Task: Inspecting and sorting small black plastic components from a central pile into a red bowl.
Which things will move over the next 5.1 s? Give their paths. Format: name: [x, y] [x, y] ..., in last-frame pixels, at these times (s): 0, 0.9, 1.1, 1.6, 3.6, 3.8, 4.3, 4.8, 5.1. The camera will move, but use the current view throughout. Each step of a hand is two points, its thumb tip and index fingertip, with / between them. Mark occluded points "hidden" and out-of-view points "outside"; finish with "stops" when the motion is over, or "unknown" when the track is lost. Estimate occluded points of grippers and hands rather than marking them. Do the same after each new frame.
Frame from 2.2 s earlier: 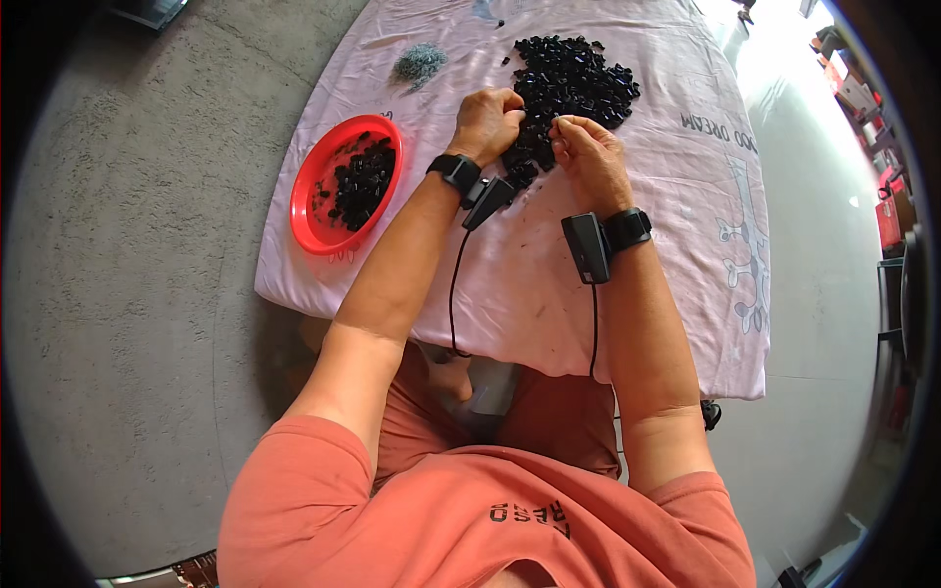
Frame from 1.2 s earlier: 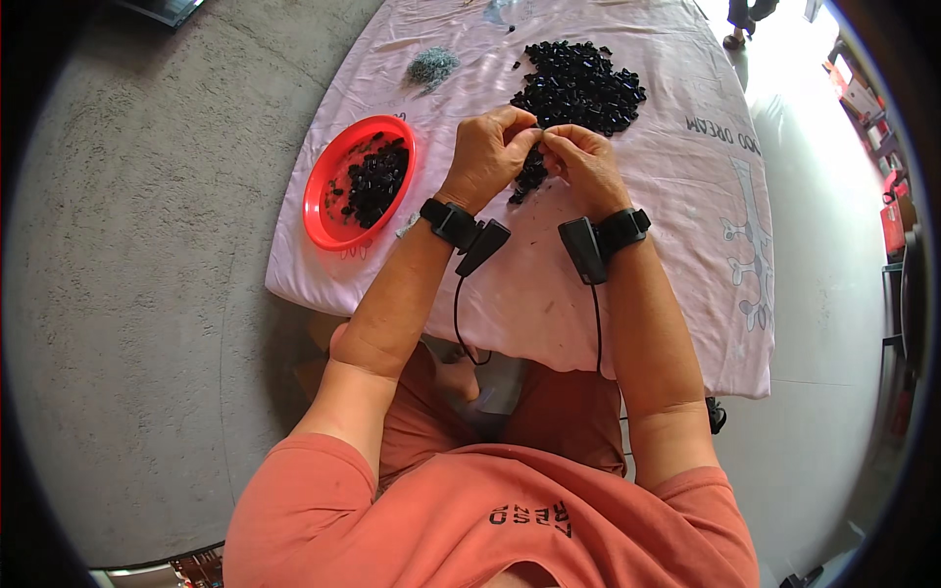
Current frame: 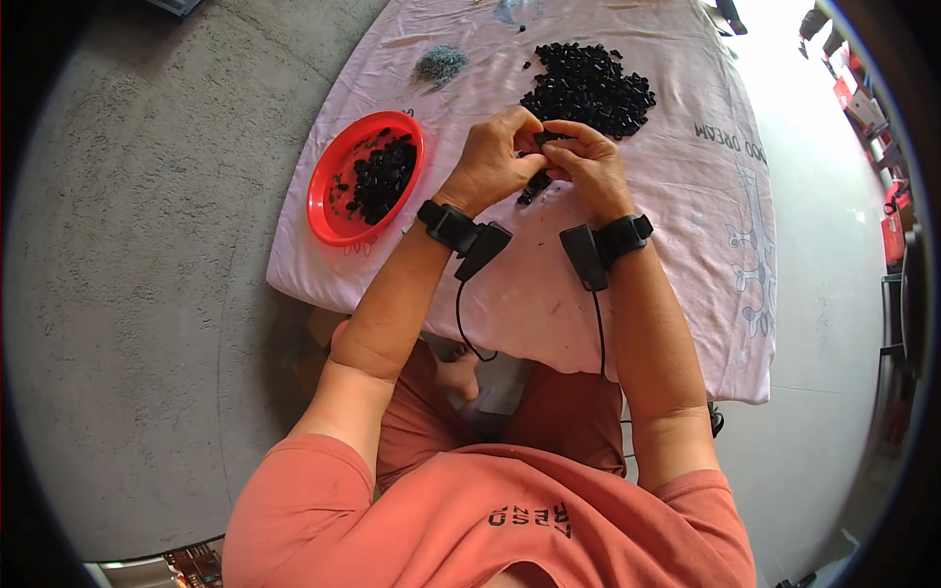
left hand: [546, 155]/[539, 135] [528, 147]/[533, 135] [532, 144]/[536, 129] [395, 154]/[390, 143] [502, 186]/[502, 180] [508, 189]/[509, 184] [513, 161]/[511, 160] [503, 135]/[502, 133] [505, 160]/[503, 158]
right hand: [549, 145]/[545, 124] [538, 148]/[529, 130] [541, 143]/[534, 126] [585, 122]/[576, 113] [588, 125]/[581, 116] [586, 126]/[579, 116] [547, 140]/[543, 134] [563, 124]/[556, 120] [556, 134]/[547, 126]

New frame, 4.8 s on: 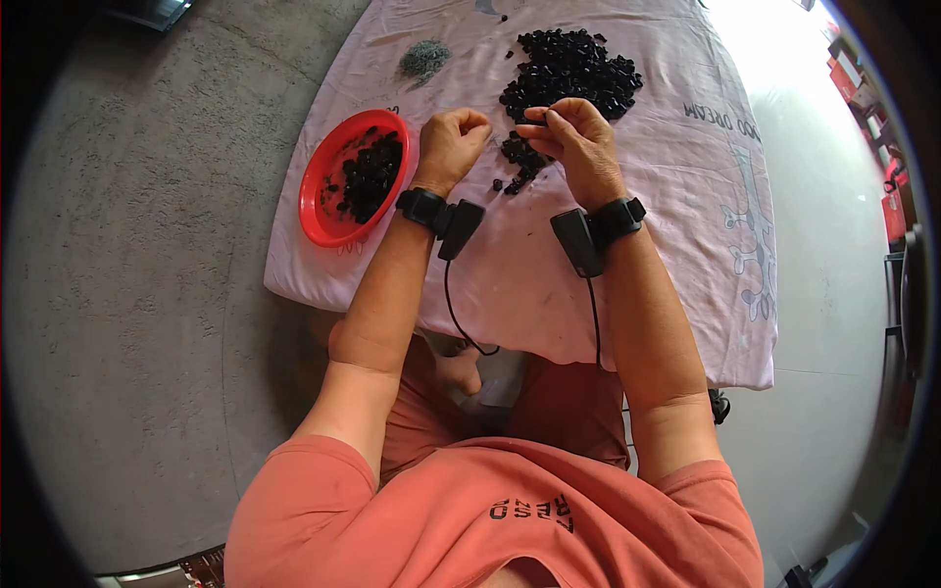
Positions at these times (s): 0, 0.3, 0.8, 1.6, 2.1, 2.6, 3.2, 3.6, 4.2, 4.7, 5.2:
small black plastic component: [497, 185] [497, 185] [497, 185] [497, 185] [503, 182] [509, 138] [511, 137] [508, 139] [513, 138] [508, 138] [504, 140]
left hand: [489, 126]/[489, 124] [493, 150]/[492, 148] [506, 137]/[504, 134] [508, 138]/[513, 132] [498, 183]/[501, 174] [500, 136]/[504, 130] [502, 136]/[504, 131] [498, 137]/[501, 132] [508, 146]/[508, 130] [509, 151]/[511, 128] [501, 149]/[509, 129]
right hand: [548, 111]/[542, 107] [543, 121]/[533, 113] [525, 138]/[514, 132] [520, 140]/[515, 141] [524, 133]/[515, 135] [519, 138]/[512, 142] [517, 138]/[513, 140] [512, 144]/[510, 141] [516, 143]/[522, 135] [519, 142]/[514, 127] [514, 142]/[512, 130]

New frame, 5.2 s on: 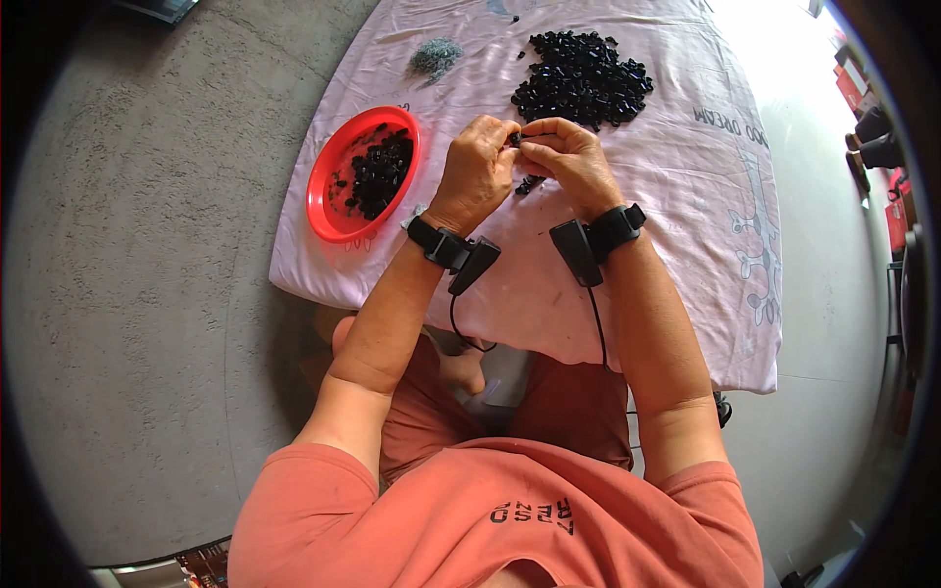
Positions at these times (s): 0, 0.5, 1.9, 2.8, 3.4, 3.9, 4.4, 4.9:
small black plastic component: hidden hidden hidden hidden [520, 186] [525, 152] [541, 129] [537, 129]
left hand: [511, 149]/[519, 130] [511, 144]/[521, 124] [511, 144]/[522, 126] [421, 151]/[420, 142] [512, 189]/[510, 182] [519, 150]/[517, 142] [499, 134]/[503, 129] [508, 128]/[511, 123]
right hand: [524, 142]/[522, 130] [524, 142]/[518, 126] [523, 142]/[510, 124] [580, 107]/[573, 101] [569, 114]/[561, 111] [530, 146]/[525, 140] [545, 129]/[538, 115] [545, 127]/[536, 112]

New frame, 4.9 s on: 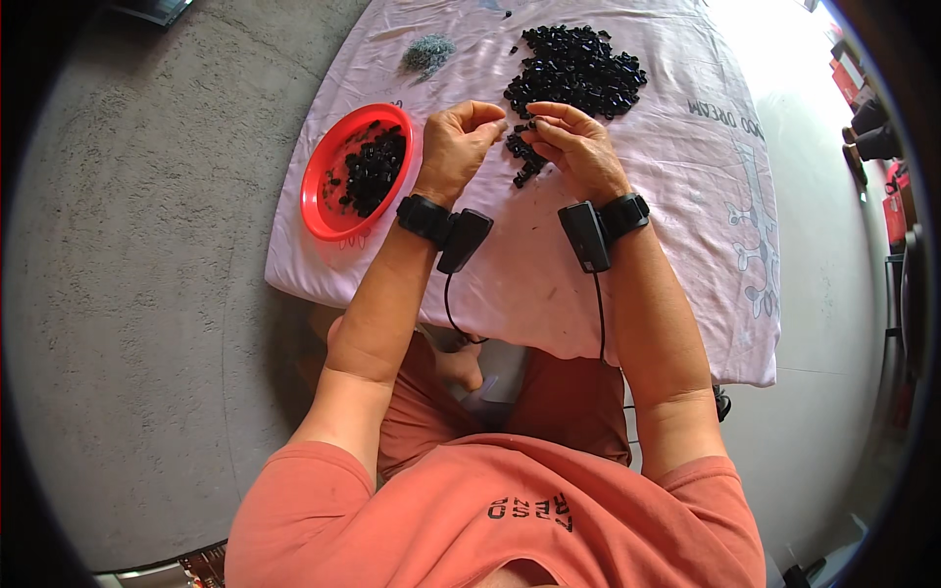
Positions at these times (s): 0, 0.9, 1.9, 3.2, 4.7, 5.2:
small black plastic component: [531, 123] [522, 126] [517, 131] [510, 133] [510, 146] [509, 149]
left hand: [501, 123]/[504, 118] [511, 120]/[513, 120] [513, 122]/[514, 123] [503, 126]/[506, 124] [500, 147]/[506, 140] [490, 147]/[488, 142]
right hand: [539, 121]/[529, 107] [532, 125]/[523, 112] [525, 129]/[522, 113] [518, 134]/[511, 129] [511, 145]/[506, 147] [514, 147]/[511, 151]

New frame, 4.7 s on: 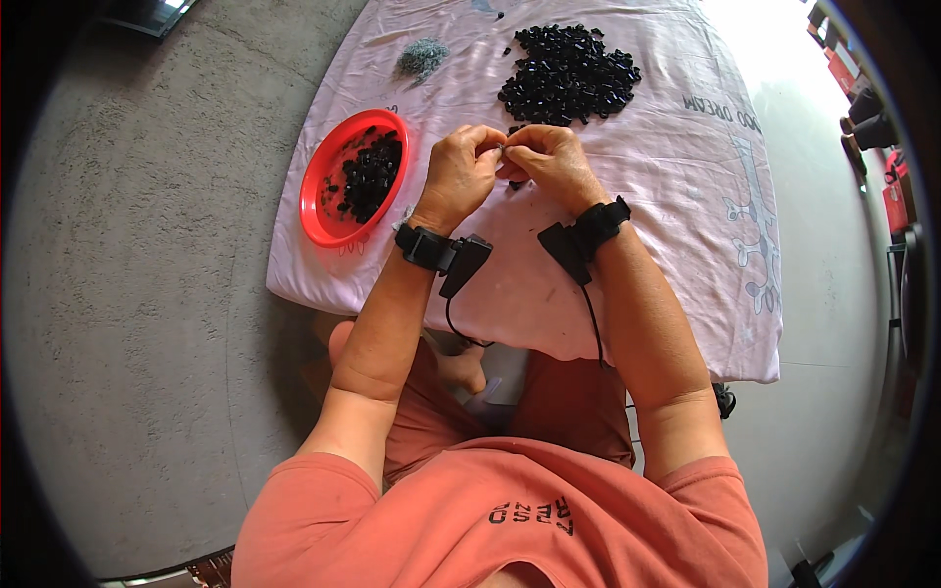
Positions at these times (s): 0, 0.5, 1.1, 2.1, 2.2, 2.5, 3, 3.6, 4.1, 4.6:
left hand: [494, 150]/[500, 142] [485, 150]/[483, 145] [485, 134]/[488, 133] [489, 131]/[492, 131] [489, 132]/[492, 131] [494, 131]/[497, 129] [499, 155]/[499, 152] [507, 185]/[509, 174] [506, 130]/[511, 125] [520, 132]/[521, 123]
right hand: [505, 147]/[501, 149] [508, 148]/[506, 153] [508, 142]/[496, 138] [511, 136]/[500, 133] [511, 136]/[500, 133] [509, 140]/[501, 137] [535, 118]/[528, 116] [536, 120]/[531, 116] [575, 99]/[574, 96] [566, 101]/[565, 99]

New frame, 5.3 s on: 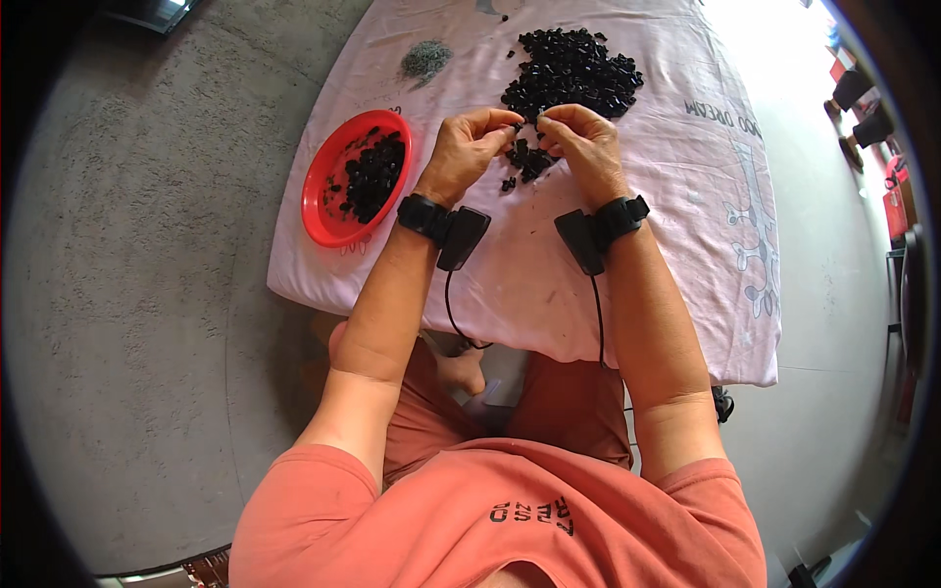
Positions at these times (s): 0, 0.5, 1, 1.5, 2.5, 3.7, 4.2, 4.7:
small black plastic component: [518, 128] [502, 136] [488, 138] [480, 161] hidden hidden hidden hidden
small black plastic component: hidden hidden hidden hidden hidden hidden [523, 146] [520, 113]
left hand: [512, 132]/[521, 126] [498, 135]/[510, 129] [483, 134]/[495, 131] [475, 152]/[477, 154] [443, 168]/[441, 160] [512, 133]/[514, 128] [516, 143]/[519, 139] [519, 108]/[521, 104]
right hand: [543, 119]/[540, 118] [534, 125]/[532, 124] [532, 127]/[530, 125] [539, 123]/[535, 122] [541, 121]/[536, 121] [563, 109]/[561, 108] [557, 112]/[554, 110] [531, 130]/[528, 129]

